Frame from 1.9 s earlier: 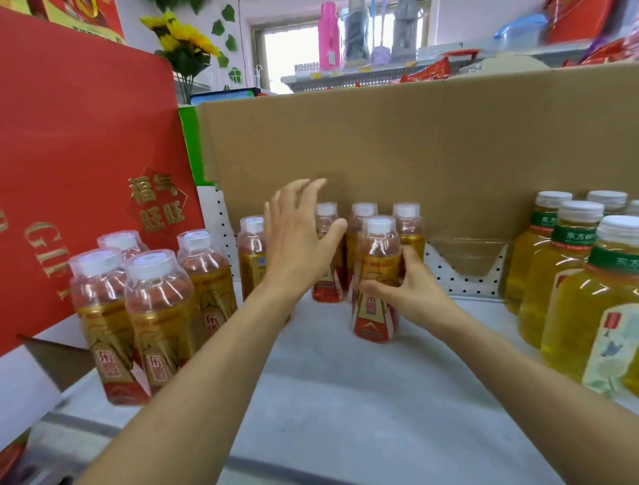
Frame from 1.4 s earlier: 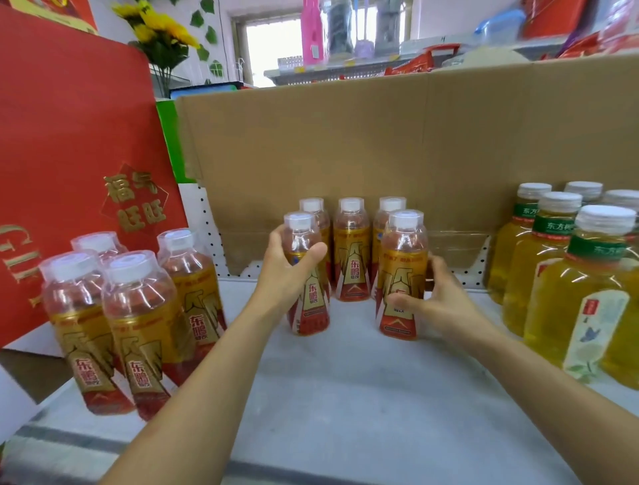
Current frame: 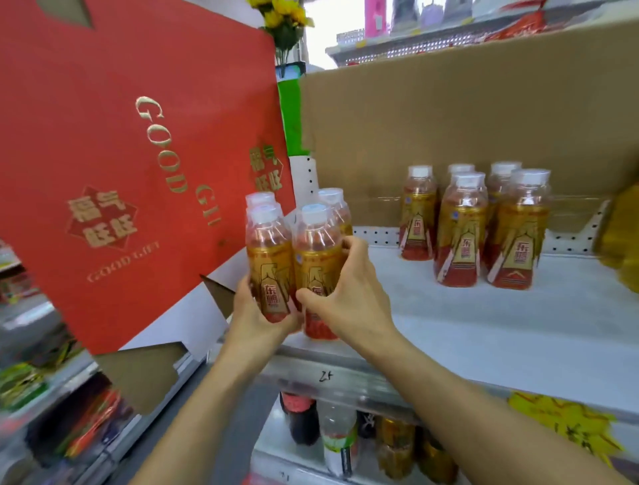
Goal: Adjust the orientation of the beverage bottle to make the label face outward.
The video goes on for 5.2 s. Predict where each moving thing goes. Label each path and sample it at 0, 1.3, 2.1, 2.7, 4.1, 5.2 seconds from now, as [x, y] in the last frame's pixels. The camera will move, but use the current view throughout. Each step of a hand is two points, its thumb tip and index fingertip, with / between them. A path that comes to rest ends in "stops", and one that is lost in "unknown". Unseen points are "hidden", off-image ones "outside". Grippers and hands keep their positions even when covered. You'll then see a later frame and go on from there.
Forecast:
gold-label energy drink bottle: [271, 265] [411, 226] [418, 181] stops
gold-label energy drink bottle: [318, 270] [546, 260] [542, 257] [542, 254] [514, 242] [518, 242]
gold-label energy drink bottle: [336, 218] [336, 218] [444, 255] [466, 255] [466, 255] [464, 240]
gold-label energy drink bottle: [258, 208] [258, 208] [258, 208] [258, 208] [418, 238] [416, 237]
left hand: [303, 309]/[273, 271] [435, 266]/[405, 240] [480, 300]/[442, 263] [397, 270]/[350, 235] [434, 261]/[414, 231] [452, 282]/[406, 229]
right hand: [290, 293]/[334, 240] [513, 283]/[566, 240] [502, 296]/[542, 262] [502, 294]/[545, 263] [488, 267]/[508, 235] [486, 280]/[525, 235]

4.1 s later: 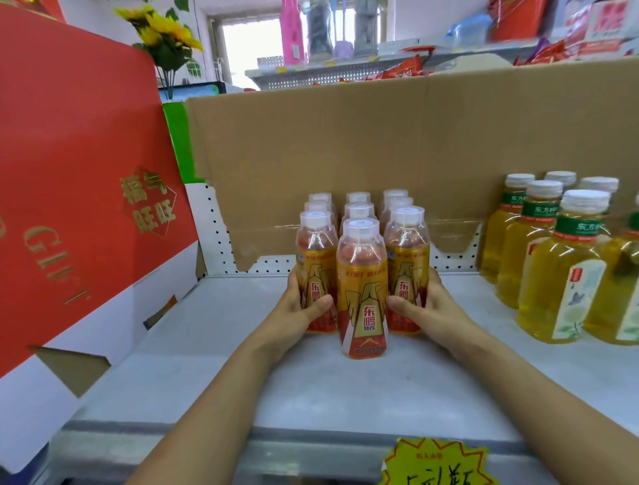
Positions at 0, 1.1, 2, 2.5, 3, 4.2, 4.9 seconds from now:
gold-label energy drink bottle: [361, 289] [362, 271] [362, 271] [362, 272] [362, 272] [362, 272] hidden
green-collared yellow tea bottle: [563, 268] [563, 268] [563, 268] [563, 268] [543, 267] [588, 241] [588, 241]
green-collared yellow tea bottle: [619, 275] [619, 275] [619, 275] [619, 275] [629, 266] [616, 261] [616, 261]
left hand: [333, 296]/[315, 263] [352, 315]/[308, 261] [350, 318]/[310, 267] [534, 361]/[486, 270] [564, 314]/[536, 254] outside outside
right hand: [383, 297]/[401, 262] [384, 310]/[415, 262] [382, 323]/[407, 273] [588, 311]/[584, 290] [623, 304]/[620, 253] outside outside

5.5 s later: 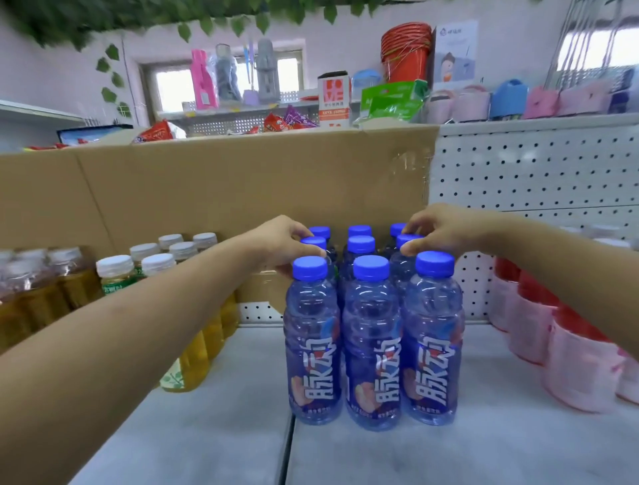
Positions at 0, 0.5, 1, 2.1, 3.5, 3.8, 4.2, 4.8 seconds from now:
blue Mizone bottle: [313, 341] [312, 339] [319, 326] [318, 326] [328, 331] stops
blue Mizone bottle: [371, 343] [371, 343] [371, 343] [373, 327] [383, 330] stops
blue Mizone bottle: [432, 338] [431, 338] [426, 328] [432, 327] [419, 328] stops
red vitamin water bottle: [587, 335] [587, 335] [587, 335] [587, 335] [587, 335] [572, 332] [570, 319] [579, 319]
left hand: [326, 252]/[318, 244] [340, 388]/[308, 304] [343, 374]/[324, 314] [347, 381]/[316, 310] outside/[523, 313] [633, 394]/[540, 301] [628, 374]/[552, 298] outside/[553, 301]
right hand: [399, 249]/[405, 243] [428, 377]/[433, 305] [406, 368]/[415, 315] [414, 388]/[417, 333] outside outside outside outside

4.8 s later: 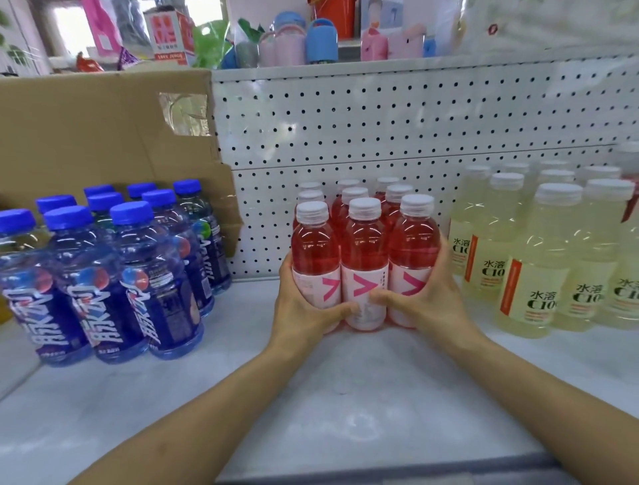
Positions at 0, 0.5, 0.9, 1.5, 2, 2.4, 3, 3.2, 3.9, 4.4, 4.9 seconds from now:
pale yellow C100 bottle: [539, 262] [539, 262] [539, 262] [528, 263] [517, 250] [522, 247] [504, 248] [508, 246] [518, 247] [535, 252] [535, 252]
pale yellow C100 bottle: [591, 256] [591, 256] [591, 256] [591, 256] [591, 256] [561, 246] [544, 247] [544, 247] [544, 247] [544, 247] [557, 251]
pale yellow C100 bottle: [629, 260] [629, 260] [629, 260] [636, 254] [605, 244] [612, 240] [595, 243] [604, 241] [610, 243] [625, 242] [621, 245]
left hand: [362, 311]/[308, 252] [346, 314]/[316, 259] [506, 313]/[493, 217] [572, 321]/[501, 247] [544, 303]/[509, 245] [592, 302]/[501, 232] [528, 299]/[503, 256] [545, 300]/[495, 249] [564, 298]/[507, 248] outside/[606, 135] [611, 187]/[599, 166]
right hand: [367, 299]/[425, 224] [391, 305]/[416, 250] [508, 303]/[503, 262] [634, 301]/[624, 223] [601, 284]/[590, 220] [583, 285]/[620, 211] [583, 288]/[593, 245] [612, 284]/[590, 226] [598, 292]/[587, 246] outside/[623, 207] [625, 247]/[620, 214]

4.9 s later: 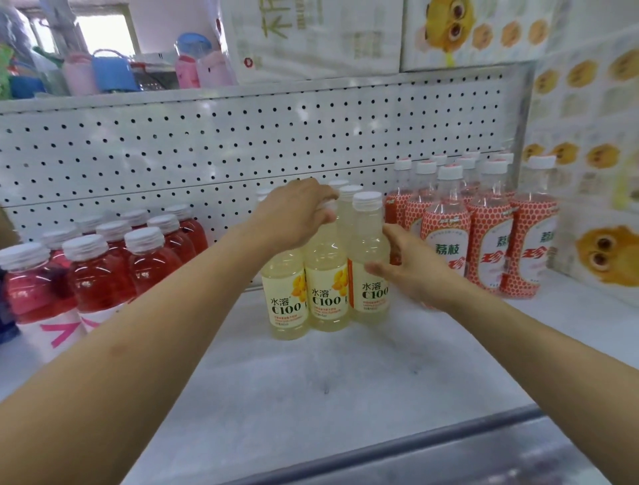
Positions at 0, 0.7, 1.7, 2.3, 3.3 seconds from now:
red-patterned lychee soda bottle: [445, 230] [444, 240] [443, 239] [435, 239] [436, 237]
red-patterned lychee soda bottle: [529, 228] [534, 228] [527, 229] [527, 229] [510, 225]
left hand: [333, 209]/[337, 188] [484, 285]/[411, 225] [475, 275]/[429, 243] [466, 278]/[423, 246] [482, 299]/[427, 265]
right hand: [363, 263]/[363, 231] [539, 256]/[551, 193] [535, 178]/[551, 133] [473, 186]/[462, 145] [505, 285]/[499, 252]

